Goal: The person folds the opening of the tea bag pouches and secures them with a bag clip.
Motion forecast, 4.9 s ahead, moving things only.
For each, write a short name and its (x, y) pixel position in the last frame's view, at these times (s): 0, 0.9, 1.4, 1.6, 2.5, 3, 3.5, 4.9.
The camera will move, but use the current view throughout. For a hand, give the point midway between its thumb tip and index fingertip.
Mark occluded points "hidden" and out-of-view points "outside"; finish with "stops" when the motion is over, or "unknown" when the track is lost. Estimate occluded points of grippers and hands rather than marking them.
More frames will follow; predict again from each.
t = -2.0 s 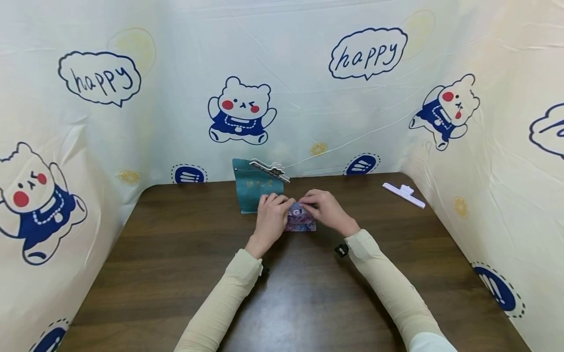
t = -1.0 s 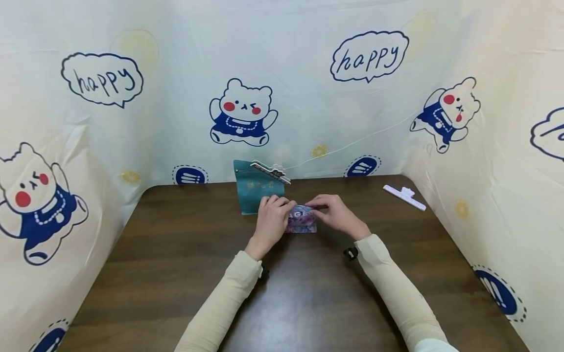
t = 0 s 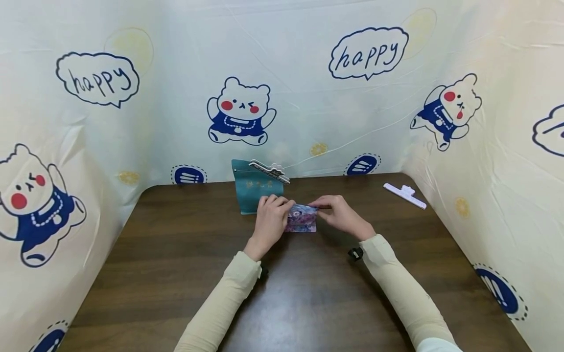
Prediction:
lavender bag clip: (405, 195) (405, 195) (404, 193) (404, 193) (395, 194) (370, 189) (347, 197) (328, 209)
right hand: (304, 210) (381, 185) (397, 191) (396, 189) (387, 187) (364, 185) (342, 197) (324, 207)

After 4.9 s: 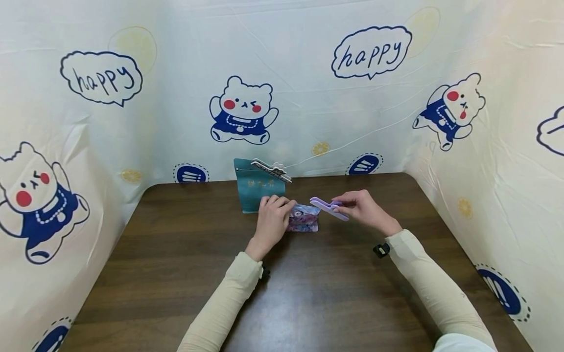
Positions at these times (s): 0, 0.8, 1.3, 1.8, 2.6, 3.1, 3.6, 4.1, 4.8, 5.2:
lavender bag clip: (330, 208) (325, 210) (320, 208) (314, 208) (315, 206) (311, 206) (310, 207) (306, 205) stops
right hand: (326, 207) (320, 209) (316, 210) (311, 208) (310, 205) (306, 206) (307, 205) (301, 204) stops

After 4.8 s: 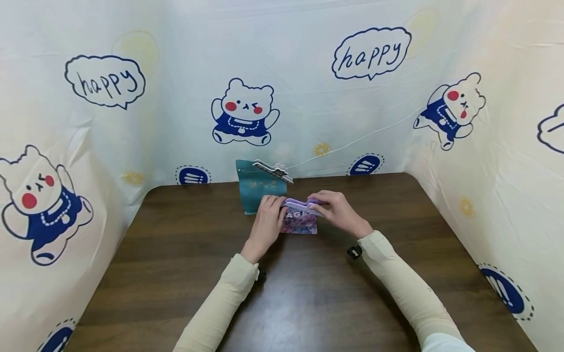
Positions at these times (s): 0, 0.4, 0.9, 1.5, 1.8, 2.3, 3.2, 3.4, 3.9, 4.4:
purple patterned tea pouch: (299, 220) (298, 220) (300, 220) (299, 221) (300, 221) (303, 222) (320, 208) (322, 203) (322, 194) (322, 194)
lavender bag clip: (305, 206) (305, 206) (305, 206) (303, 205) (301, 206) (301, 207) (319, 191) (321, 186) (322, 177) (321, 177)
left hand: (279, 204) (280, 204) (281, 203) (280, 205) (282, 206) (285, 208) (305, 190) (306, 186) (308, 178) (307, 178)
right hand: (300, 205) (301, 205) (301, 203) (299, 202) (293, 206) (291, 208) (311, 192) (313, 188) (315, 179) (314, 179)

